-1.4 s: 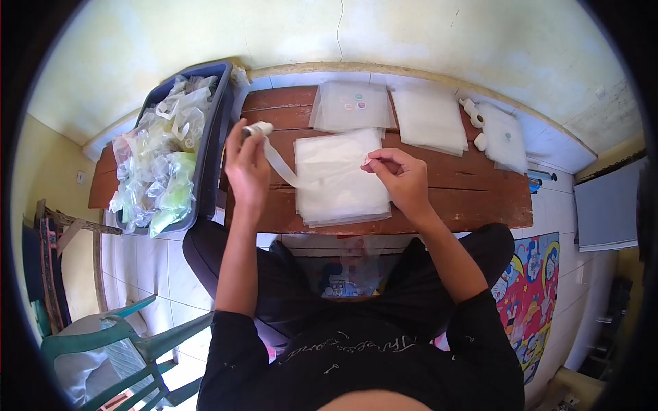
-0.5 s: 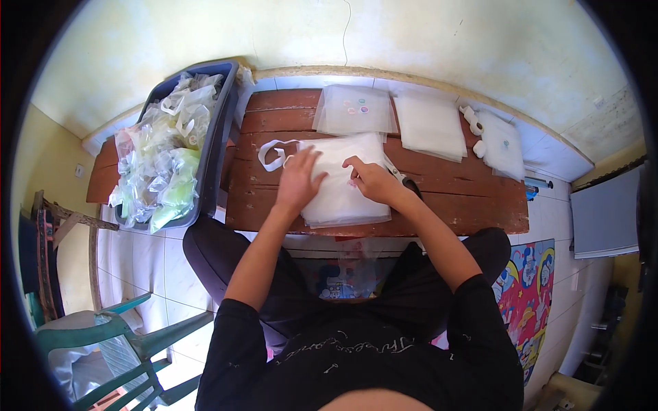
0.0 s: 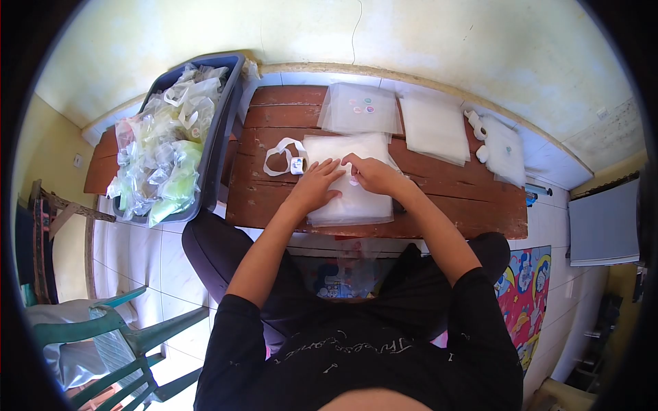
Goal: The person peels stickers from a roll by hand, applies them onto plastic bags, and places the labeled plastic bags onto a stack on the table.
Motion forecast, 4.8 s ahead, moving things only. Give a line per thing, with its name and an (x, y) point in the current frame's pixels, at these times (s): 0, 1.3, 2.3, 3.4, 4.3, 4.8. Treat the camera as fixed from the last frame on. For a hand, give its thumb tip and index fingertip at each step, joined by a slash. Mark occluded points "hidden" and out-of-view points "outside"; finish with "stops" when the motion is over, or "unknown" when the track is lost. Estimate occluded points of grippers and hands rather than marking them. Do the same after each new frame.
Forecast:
round pink sticker: (354, 181) hidden hidden (368, 171) (365, 159) (366, 178)
clear plastic bag: (349, 179) (349, 179) (349, 179) (355, 171) (354, 164) (357, 177)
left hand: (337, 194)/(343, 171) (339, 197)/(348, 184) (342, 196)/(350, 179) (347, 182)/(349, 167) (324, 156)/(330, 157) (332, 168)/(335, 161)
right hand: (354, 176)/(346, 163) (350, 178)/(343, 167) (384, 173)/(392, 160) (389, 160)/(390, 158) (401, 158)/(407, 146) (400, 159)/(408, 141)

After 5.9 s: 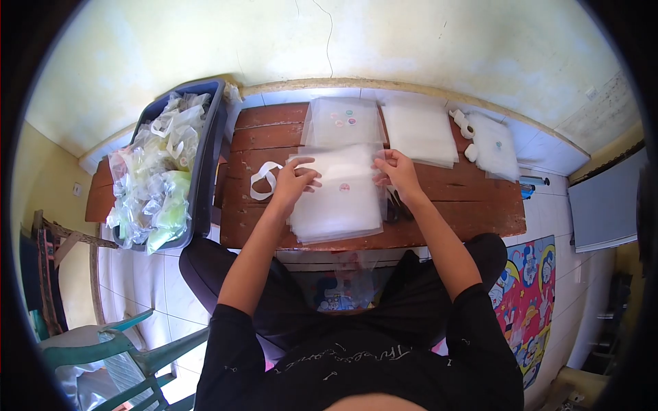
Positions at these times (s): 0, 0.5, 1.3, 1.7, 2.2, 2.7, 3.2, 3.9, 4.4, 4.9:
white sticker roll with trailing backing strip: hidden hidden hidden hidden (280, 184) (290, 179) (331, 198) (336, 195) (332, 203) (329, 209)
round pink sticker: (344, 187) (350, 146) (342, 122) stops
clear plastic bag: (337, 189) (343, 145) (343, 121) stops
left hand: (314, 174)/(312, 161) (320, 140)/(311, 126) (332, 133)/(329, 117) (300, 166)/(300, 158) (286, 191)/(273, 176) (282, 182)/(278, 172) (303, 185)/(301, 184) (332, 203)/(329, 186) (322, 192)/(315, 166) (327, 210)/(313, 161)
right hand: (378, 162)/(378, 157) (378, 131)/(380, 125) (362, 127)/(364, 113) (329, 168)/(327, 160) (289, 189)/(285, 181) (295, 184)/(297, 172) (340, 209)/(339, 196) (342, 205)/(346, 188) (345, 216)/(338, 209) (347, 220)/(338, 212)

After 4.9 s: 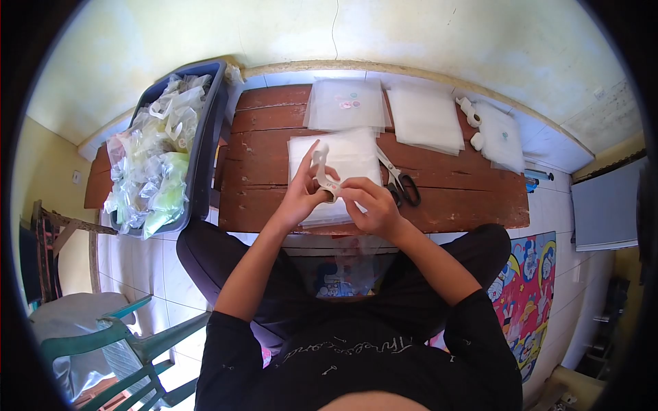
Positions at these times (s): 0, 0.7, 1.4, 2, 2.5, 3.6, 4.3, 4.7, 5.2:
white sticker roll with trailing backing strip: (331, 191) (329, 222) (346, 183) (337, 187) (329, 187) (331, 180) (323, 177) (307, 156) (235, 117)
round sticker with red print: hidden hidden hidden hidden hidden hidden (346, 179) (355, 166) (361, 167)
left hand: (330, 192)/(316, 141) (317, 227)/(342, 174) (340, 186)/(341, 170) (344, 189)/(335, 189) (338, 184)/(339, 188) (341, 186)/(340, 179) (333, 184)/(337, 178) (315, 169)/(320, 162) (240, 128)/(239, 121)
right hand: (350, 203)/(341, 195) (344, 233)/(322, 212) (341, 196)/(346, 177) (352, 184)/(354, 183) (358, 176)/(361, 180) (347, 187)/(347, 178) (353, 179)/(350, 174) (360, 168)/(360, 161) (366, 166)/(363, 160)

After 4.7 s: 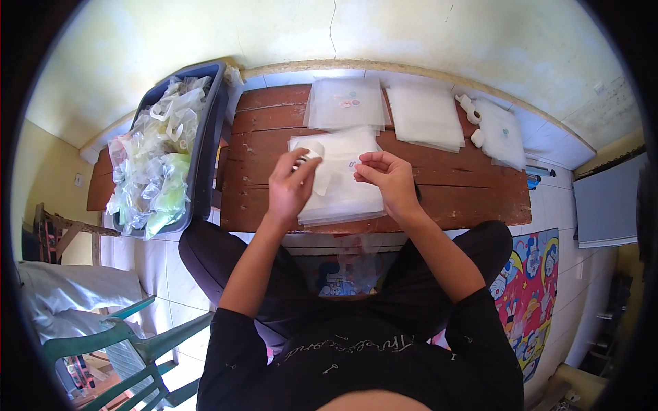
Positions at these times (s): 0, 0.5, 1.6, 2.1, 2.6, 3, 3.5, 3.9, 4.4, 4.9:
white sticker roll with trailing backing strip: (306, 155) (234, 118) (269, 158) stops
round sticker with red print: (354, 164) (360, 165) (359, 180) (349, 175) (337, 175) stops
left hand: (314, 168)/(319, 160) (239, 128)/(238, 122) (315, 187)/(316, 174) (321, 188)/(324, 177) (323, 188)/(328, 180) (323, 188)/(327, 178) (322, 188)/(333, 177) (323, 188)/(332, 175) (325, 187)/(330, 176) (328, 186)/(330, 175)
right hand: (359, 166)/(359, 159) (365, 164)/(362, 158) (361, 178)/(361, 173) (351, 169)/(352, 163) (339, 168)/(336, 160) (339, 166)/(336, 160) (336, 168)/(332, 163) (337, 172)/(336, 168) (363, 164)/(377, 147) (369, 162)/(376, 143)

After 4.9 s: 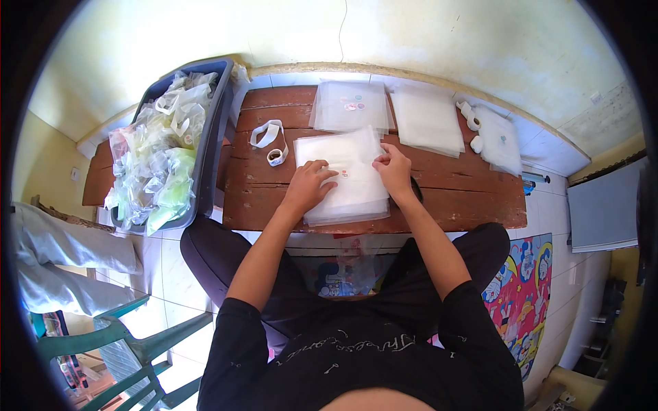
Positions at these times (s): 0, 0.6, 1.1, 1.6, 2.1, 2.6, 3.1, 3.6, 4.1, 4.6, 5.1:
white sticker roll with trailing backing strip: (276, 157) (276, 157) (276, 157) (276, 157) (276, 157) (280, 155) (299, 146) (304, 151) (309, 154) (305, 150) (300, 149)
round sticker with red print: (343, 173) (362, 138) (363, 107) (359, 106) stops
clear plastic bag: (341, 173) (352, 144) (358, 107) (354, 103) stops
left hand: (334, 186)/(336, 176) (326, 145)/(320, 138) (335, 112)/(332, 108) (331, 114)/(323, 102) (320, 137)/(315, 133) (283, 163)/(279, 149) (301, 154)/(301, 146) (310, 160)/(312, 151) (315, 153)/(317, 149) (307, 146)/(310, 142) (305, 148)/(308, 142)
right hand: (374, 164)/(381, 146) (392, 127)/(387, 126) (392, 98)/(389, 97) (385, 101)/(390, 92) (342, 125)/(342, 119) (296, 167)/(290, 151) (316, 159)/(312, 139) (317, 144)/(315, 135) (332, 124)/(329, 122) (315, 147)/(313, 138) (312, 146)/(309, 138)

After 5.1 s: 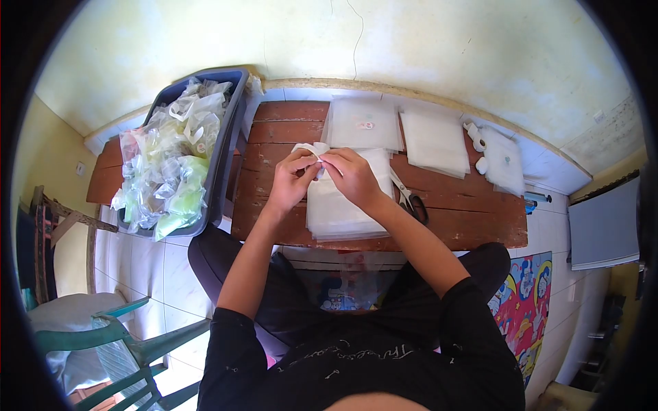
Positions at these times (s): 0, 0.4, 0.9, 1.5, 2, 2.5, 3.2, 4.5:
white sticker roll with trailing backing strip: (314, 166) (314, 166) (312, 163) (312, 157) (315, 156) (295, 144) (277, 158) (281, 168)
round sticker with blue print: hidden hidden (321, 165) (323, 165) (327, 160) (339, 161) (359, 198) (348, 184)
left hand: (318, 165)/(321, 161) (319, 168)/(322, 166) (317, 168)/(319, 163) (317, 170)/(321, 161) (319, 172)/(324, 162) (296, 156)/(299, 147) (290, 161)/(268, 140) (345, 184)/(341, 180)
right hand: (326, 165)/(324, 157) (328, 171)/(324, 163) (328, 165)/(329, 159) (329, 161)/(324, 165) (332, 159)/(327, 162) (343, 162)/(342, 167) (362, 197)/(365, 200) (354, 181)/(355, 183)

